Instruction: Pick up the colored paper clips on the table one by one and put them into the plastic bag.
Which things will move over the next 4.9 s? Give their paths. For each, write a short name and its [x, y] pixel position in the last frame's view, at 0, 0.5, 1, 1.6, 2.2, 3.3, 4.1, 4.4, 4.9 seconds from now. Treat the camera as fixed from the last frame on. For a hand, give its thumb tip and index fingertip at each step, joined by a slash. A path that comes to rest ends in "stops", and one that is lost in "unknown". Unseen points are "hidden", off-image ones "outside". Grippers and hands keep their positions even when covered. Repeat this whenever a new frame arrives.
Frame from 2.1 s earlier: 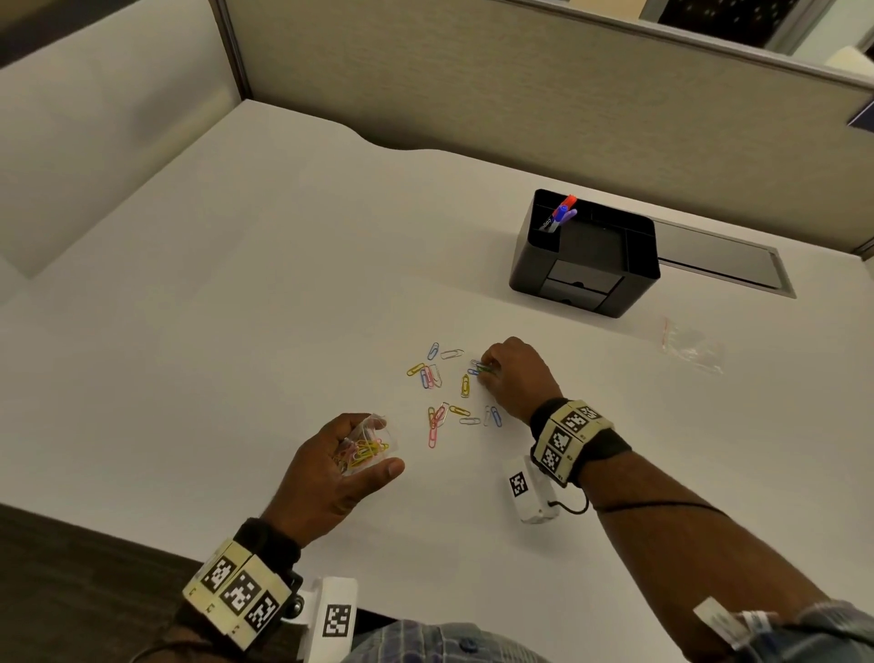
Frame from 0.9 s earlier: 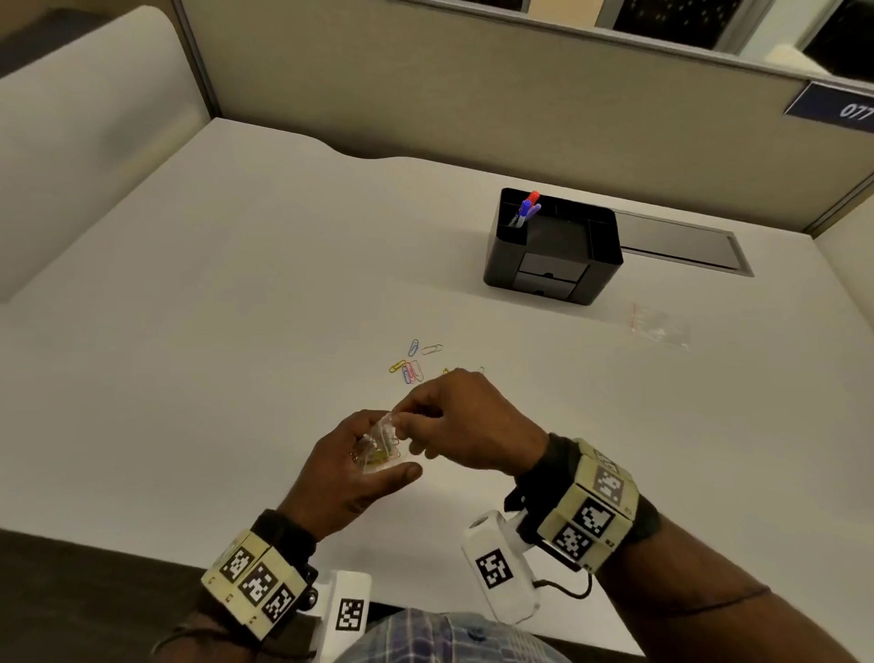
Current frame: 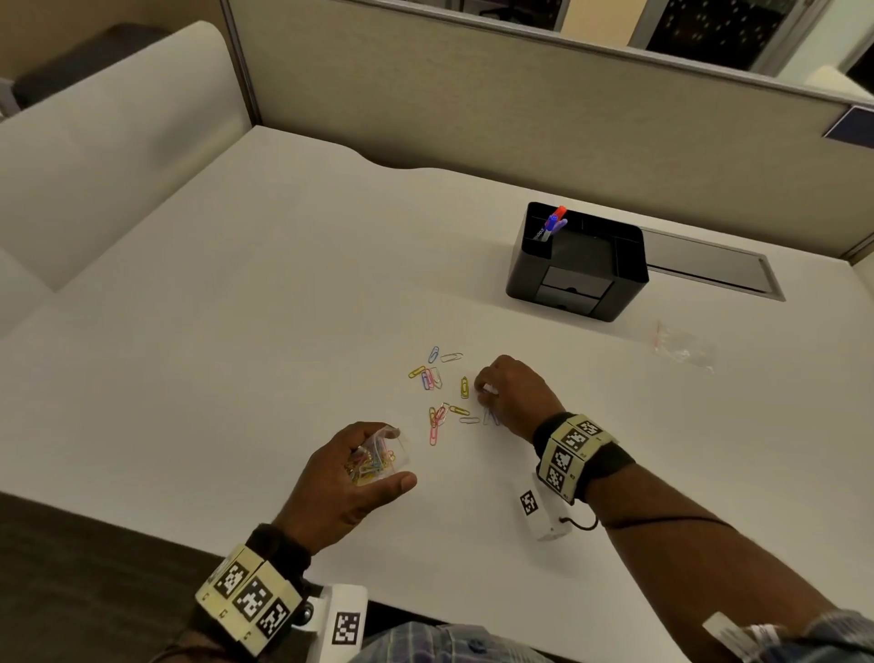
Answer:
clear plastic bag of paper clips: [377, 458] [376, 457] [394, 457] [385, 457] [389, 451] [390, 454] stops
left hand: [407, 481]/[394, 432] [407, 483]/[395, 433] [428, 480]/[413, 429] [419, 479]/[406, 428] [420, 475]/[409, 426] [421, 475]/[409, 428] [428, 480]/[414, 428] [436, 480]/[422, 431] [429, 478]/[413, 429]
right hand: [481, 392]/[476, 383] [496, 390]/[486, 381] [410, 435]/[416, 410] [502, 399]/[500, 396] [479, 416]/[492, 410] [474, 420]/[474, 417] [437, 440]/[438, 435] [412, 439]/[410, 426] [416, 425]/[412, 414]

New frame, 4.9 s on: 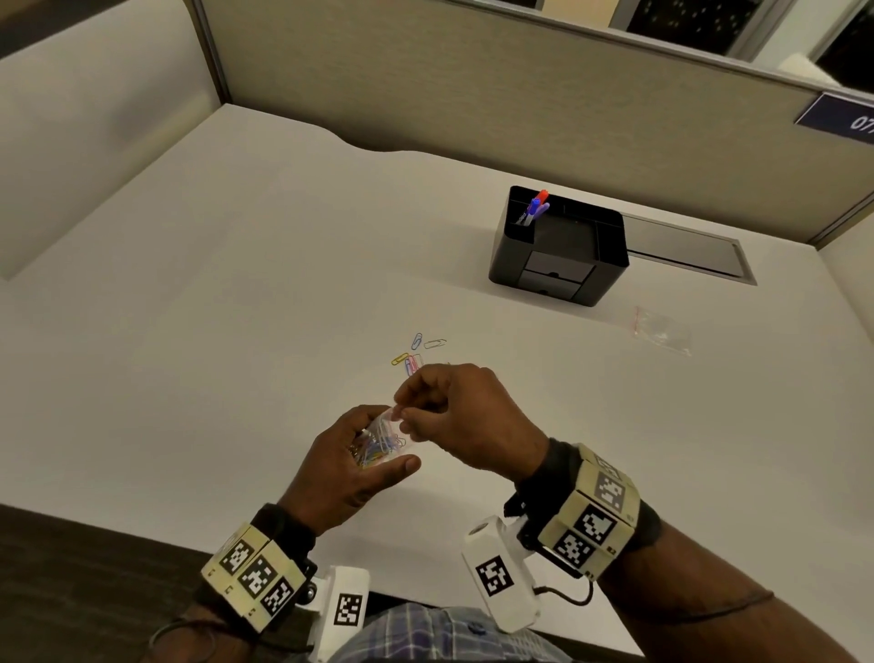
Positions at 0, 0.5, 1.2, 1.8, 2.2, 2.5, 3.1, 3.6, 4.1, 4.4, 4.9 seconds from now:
clear plastic bag of paper clips: [381, 440] [348, 438] [329, 438] [356, 433] [358, 435] [357, 438] [365, 441] stops
yellow paper clip: [450, 373] [450, 373] [450, 373] [450, 373] [448, 394] [465, 394] [472, 412] stops
left hand: [415, 465]/[398, 416] [379, 459]/[366, 411] [359, 454]/[348, 414] [384, 454]/[373, 409] [387, 456]/[376, 412] [386, 458]/[374, 413] [395, 465]/[381, 417] stops
right hand: [400, 412]/[397, 400] [459, 372]/[444, 356] [442, 358]/[437, 357] [485, 373]/[479, 368] [462, 399]/[459, 395] [480, 403]/[480, 397] [495, 399]/[492, 396] [463, 409]/[463, 406] [478, 395]/[471, 394] [420, 407]/[425, 397] [482, 365]/[479, 363]

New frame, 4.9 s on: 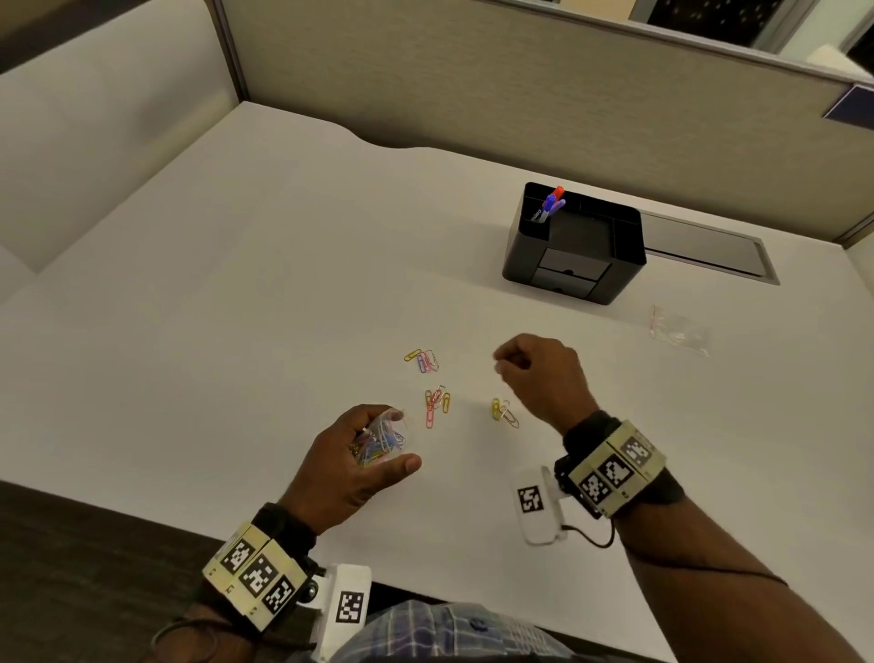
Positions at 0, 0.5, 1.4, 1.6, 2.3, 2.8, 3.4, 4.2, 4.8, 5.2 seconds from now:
clear plastic bag of paper clips: [381, 439] [390, 442] [397, 443] [397, 444] [400, 435] [393, 437] [389, 437] [392, 434] [380, 435] [374, 439]
yellow paper clip: [496, 409] [496, 409] [496, 409] [496, 409] [496, 409] [496, 409] [496, 409] [436, 403] hidden hidden
pink paper clip: [429, 417] [429, 417] [429, 417] [429, 417] [429, 417] [429, 417] [429, 417] [429, 417] [429, 417] [448, 414]
left hand: [413, 463]/[399, 413] [420, 469]/[405, 416] [430, 471]/[417, 418] [431, 470]/[414, 419] [430, 462]/[417, 413] [426, 463]/[412, 412] [421, 465]/[406, 414] [422, 460]/[407, 410] [411, 458]/[399, 412] [407, 464]/[392, 415]
right hand: [495, 362]/[491, 360] [491, 410]/[499, 409] [433, 424]/[435, 405] [415, 407]/[420, 399] [498, 428]/[514, 428] [478, 418]/[482, 418] [493, 412]/[502, 405] [436, 405]/[438, 402] [460, 402]/[468, 397] [433, 407]/[434, 400]

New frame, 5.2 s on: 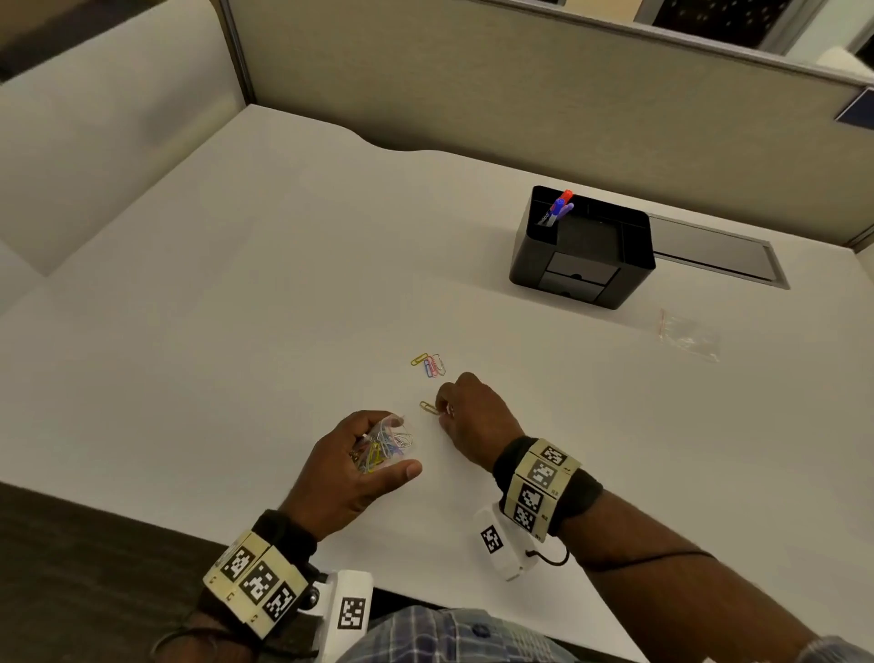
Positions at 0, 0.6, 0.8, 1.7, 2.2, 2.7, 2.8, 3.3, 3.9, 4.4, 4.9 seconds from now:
clear plastic bag of paper clips: [382, 446] [398, 448] [405, 449] [402, 447] [390, 445] [384, 447] [382, 447] [378, 446] [388, 448] stops
yellow paper clip: [465, 412] [465, 412] [465, 412] [465, 412] [453, 419] hidden hidden hidden hidden [465, 423] [462, 431]
pink paper clip: [458, 419] [487, 414] [467, 415] hidden hidden hidden hidden hidden hidden hidden hidden
left hand: [416, 472]/[400, 420] [431, 474]/[414, 423] [438, 473]/[424, 422] [437, 472]/[420, 421] [422, 470]/[408, 420] [419, 471]/[402, 419] [415, 470]/[400, 419] [410, 469]/[394, 418] [425, 468]/[408, 421] stops
right hand: [440, 412]/[440, 404] [492, 421]/[490, 418] [473, 422]/[472, 416] [495, 405]/[494, 408] [466, 422]/[472, 423] [433, 399]/[434, 396] [430, 401]/[432, 397] [432, 414]/[438, 405] [415, 444]/[413, 437] [489, 415]/[487, 417] [465, 433]/[477, 424]

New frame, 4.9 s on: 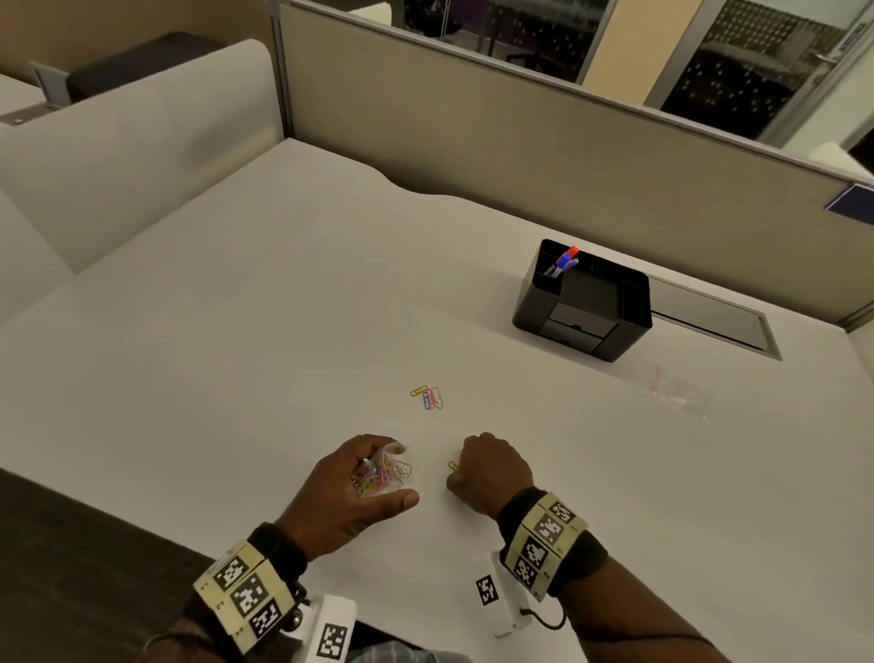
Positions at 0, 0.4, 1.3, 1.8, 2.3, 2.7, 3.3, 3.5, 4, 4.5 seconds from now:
clear plastic bag of paper clips: [382, 472] [384, 474] [378, 477] [360, 474] [368, 464] [373, 458] [379, 447] [373, 445] [361, 443] [350, 442]
white paper clip: [438, 398] [438, 398] [438, 398] [436, 396] [445, 409] [453, 421] hidden hidden hidden hidden
left hand: [411, 499]/[401, 449] [414, 502]/[403, 451] [407, 506]/[398, 452] [391, 500]/[379, 450] [395, 489]/[386, 442] [399, 482]/[391, 438] [407, 467]/[397, 426] [399, 467]/[392, 425] [388, 463]/[379, 424] [376, 462]/[368, 423]
right hand: [456, 469]/[468, 461] [460, 470]/[467, 460] [444, 422]/[450, 429] [435, 396]/[447, 405] [432, 414]/[442, 421] [459, 431]/[463, 432] [417, 420]/[416, 419] [448, 409]/[445, 410] [428, 423]/[436, 422] [426, 395]/[419, 392]

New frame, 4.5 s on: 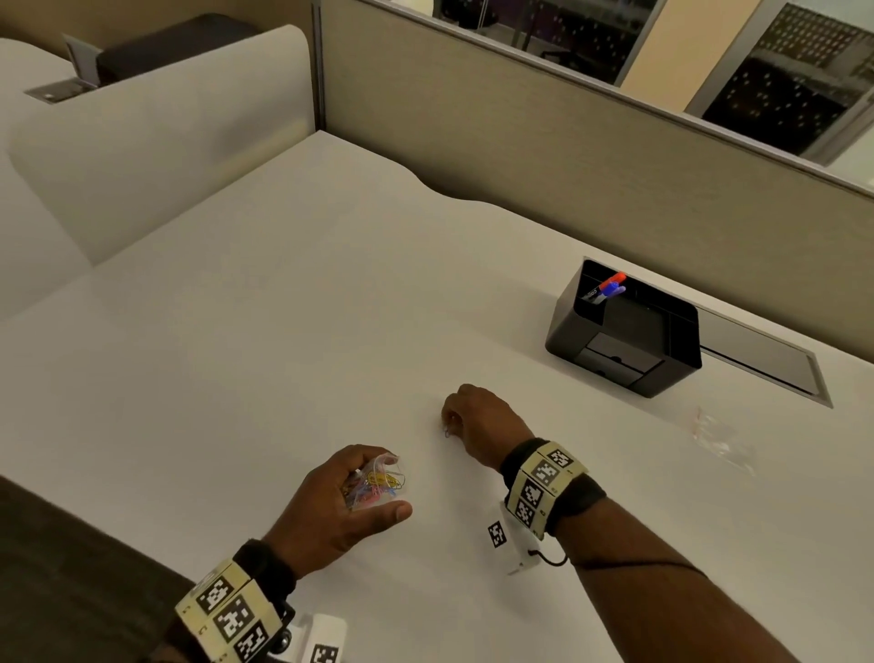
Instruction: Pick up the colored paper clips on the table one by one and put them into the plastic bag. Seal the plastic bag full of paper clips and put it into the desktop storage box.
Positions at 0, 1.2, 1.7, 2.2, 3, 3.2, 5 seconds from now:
clear plastic bag of paper clips: [374, 484] [418, 505] [462, 465] [510, 486] [498, 509] [498, 507] hidden
left hand: [404, 513]/[393, 459] [454, 540]/[439, 480] [500, 507]/[480, 432] [486, 473]/[490, 465] [498, 473]/[496, 474] [497, 475]/[496, 480] unknown
right hand: [452, 423]/[444, 418] [451, 489]/[438, 480] [475, 467]/[474, 473] [537, 478]/[527, 472] [512, 479]/[513, 485] [506, 479]/[510, 486] unknown

